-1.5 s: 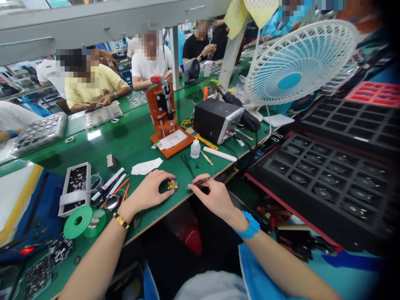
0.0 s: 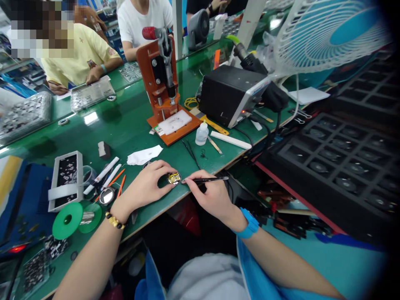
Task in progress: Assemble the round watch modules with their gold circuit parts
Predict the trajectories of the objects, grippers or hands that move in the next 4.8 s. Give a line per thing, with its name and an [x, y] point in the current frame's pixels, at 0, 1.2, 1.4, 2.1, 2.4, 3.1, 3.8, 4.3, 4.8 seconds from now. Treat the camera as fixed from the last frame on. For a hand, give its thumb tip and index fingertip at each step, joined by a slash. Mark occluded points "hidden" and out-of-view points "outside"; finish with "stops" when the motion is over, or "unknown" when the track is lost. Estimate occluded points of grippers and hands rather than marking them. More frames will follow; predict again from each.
black tweezers: [206, 179] [203, 177] [198, 181] [199, 178] [201, 178] [205, 177] [201, 180] [205, 179] [207, 180]

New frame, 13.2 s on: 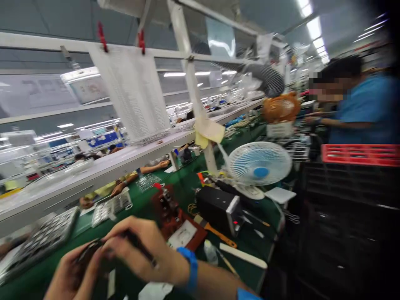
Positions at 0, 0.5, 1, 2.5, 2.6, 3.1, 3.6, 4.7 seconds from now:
round watch module with gold circuit: [91, 250] [102, 246] [106, 248] [106, 249] [105, 248] [106, 241] [101, 243] [109, 237]
black tweezers: [138, 245] [140, 237] [142, 234] [134, 246] [133, 245] [136, 242] [135, 230] [138, 223]
right hand: [112, 245]/[107, 239] [115, 237]/[113, 236] [115, 237]/[116, 237] [116, 240]/[110, 239] [116, 240]/[110, 239] [117, 236]/[112, 233] [117, 231]/[109, 227] [120, 225]/[118, 225]

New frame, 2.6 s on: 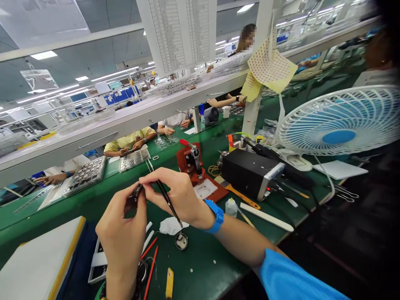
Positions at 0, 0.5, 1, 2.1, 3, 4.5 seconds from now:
round watch module with gold circuit: [136, 192] [136, 186] [132, 187] [138, 183] [135, 182] [133, 184]
black tweezers: [164, 193] [167, 191] [166, 180] [169, 174] [166, 181] [167, 188]
left hand: [143, 191]/[140, 185] [143, 187]/[139, 183] [141, 185]/[140, 183] [144, 183]/[144, 178] [144, 183]/[143, 179] [145, 184]/[145, 181]
right hand: [147, 187]/[141, 185] [147, 183]/[141, 179] [147, 179]/[138, 173] [149, 174]/[146, 173] [147, 181]/[141, 177] [148, 184]/[143, 182]

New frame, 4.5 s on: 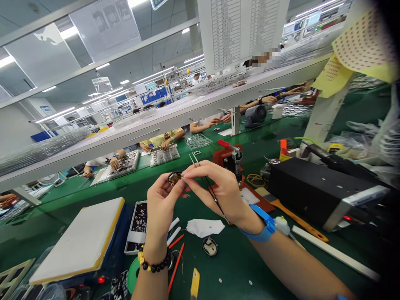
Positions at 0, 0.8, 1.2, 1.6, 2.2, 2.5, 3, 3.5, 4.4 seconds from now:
black tweezers: [210, 188] [227, 187] [229, 170] [222, 172] [238, 176] [229, 171] [206, 190] stops
left hand: [185, 180]/[184, 178] [179, 177]/[175, 170] [177, 177]/[175, 171] [177, 178]/[177, 171] [177, 178]/[175, 171] [181, 176]/[178, 174] [183, 178]/[180, 175] stops
right hand: [189, 180]/[186, 178] [197, 171]/[188, 158] [192, 173]/[188, 166] [189, 174]/[193, 163] [198, 170]/[196, 166] [209, 165]/[196, 163] [185, 176]/[182, 172] [185, 176]/[182, 174] [187, 176]/[184, 175]

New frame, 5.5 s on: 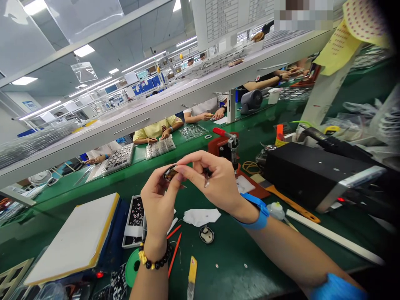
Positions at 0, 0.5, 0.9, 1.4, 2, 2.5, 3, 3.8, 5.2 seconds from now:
round watch module with gold circuit: [171, 173] [172, 173] [172, 171] [171, 170] [181, 207] [182, 215] [184, 217] [177, 212] [179, 213]
black tweezers: [207, 176] [207, 169] [204, 166] [195, 161] [198, 195] [197, 197] [196, 202] [196, 211] [200, 214]
left hand: [182, 174]/[178, 168] [184, 174]/[180, 169] [183, 172]/[179, 168] [181, 172]/[176, 169] [178, 200]/[185, 202] [180, 208]/[185, 204] [180, 212]/[185, 206] [180, 213]/[176, 203] [181, 215]/[182, 204]
right hand: [179, 166]/[178, 167] [177, 165]/[179, 167] [176, 164]/[178, 166] [173, 166]/[177, 166] [182, 198]/[181, 202] [182, 202]/[182, 203] [181, 205]/[187, 213] [181, 214]/[182, 211] [184, 214]/[183, 213]

